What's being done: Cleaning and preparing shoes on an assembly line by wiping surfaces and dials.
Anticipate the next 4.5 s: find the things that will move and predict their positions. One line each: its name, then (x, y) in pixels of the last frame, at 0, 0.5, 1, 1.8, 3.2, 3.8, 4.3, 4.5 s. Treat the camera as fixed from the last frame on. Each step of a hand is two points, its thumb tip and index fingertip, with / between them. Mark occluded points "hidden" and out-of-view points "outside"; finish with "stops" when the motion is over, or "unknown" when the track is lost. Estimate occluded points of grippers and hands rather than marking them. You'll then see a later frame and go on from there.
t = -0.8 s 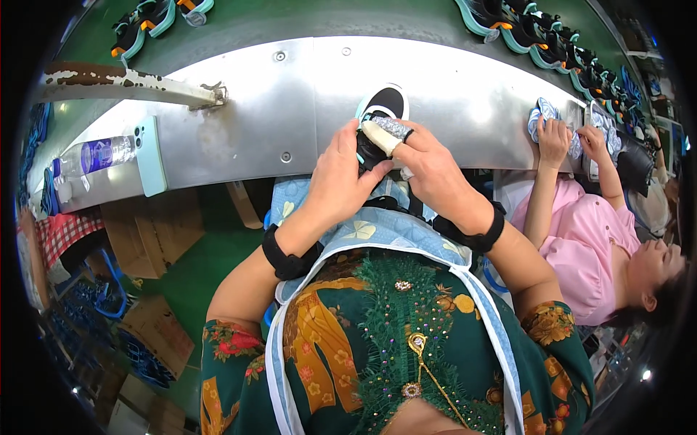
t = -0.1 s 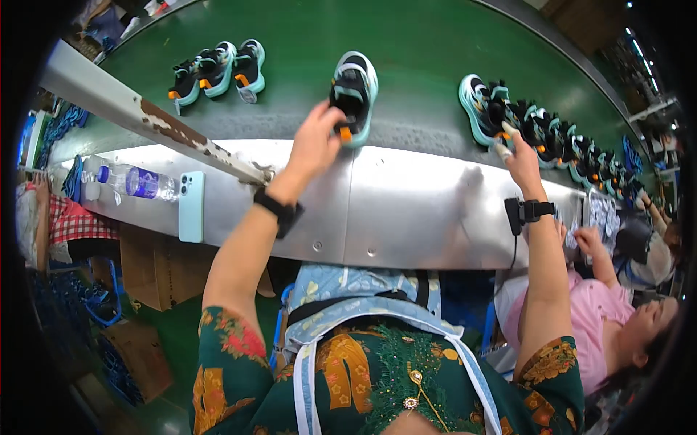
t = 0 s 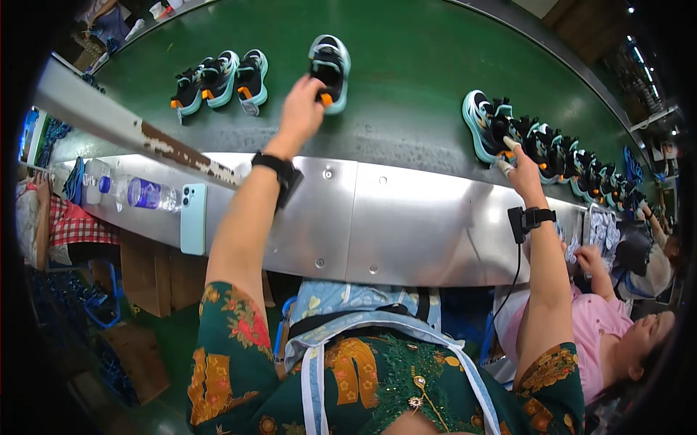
black and mint sneaker: (329, 74) (301, 135) stops
black and mint sneaker: (482, 126) (426, 186) (405, 261) (403, 250) stops
left hand: (316, 100)/(322, 86) (379, 214)/(380, 193) (380, 256)/(380, 244) (387, 275)/(386, 278) stops
right hand: (502, 163)/(506, 140) (421, 231)/(428, 221) (421, 283)/(408, 249) (406, 260)/(407, 246) (406, 267)/(408, 245) (414, 266)/(417, 253) (404, 264)/(416, 255) (407, 269)/(405, 249)

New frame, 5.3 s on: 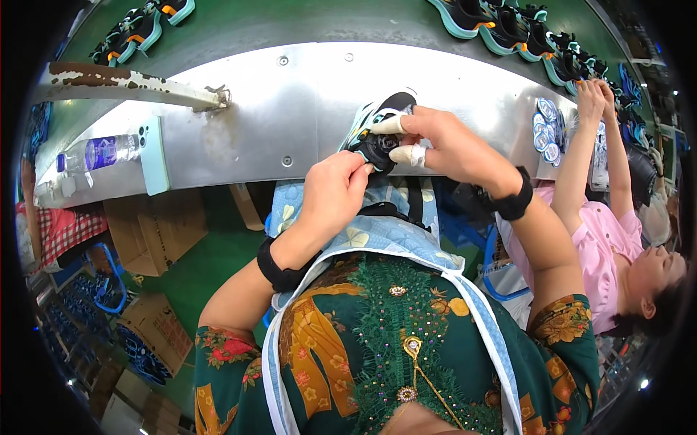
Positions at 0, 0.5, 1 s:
black and mint sneaker: (379, 133) (374, 140) outside
black and mint sneaker: (461, 16) (461, 16) (433, 5)
left hand: (366, 168)/(362, 169) (338, 189)/(347, 175) outside
right hand: (399, 157)/(390, 139) (443, 75)/(445, 56) (428, 34)/(440, 28)

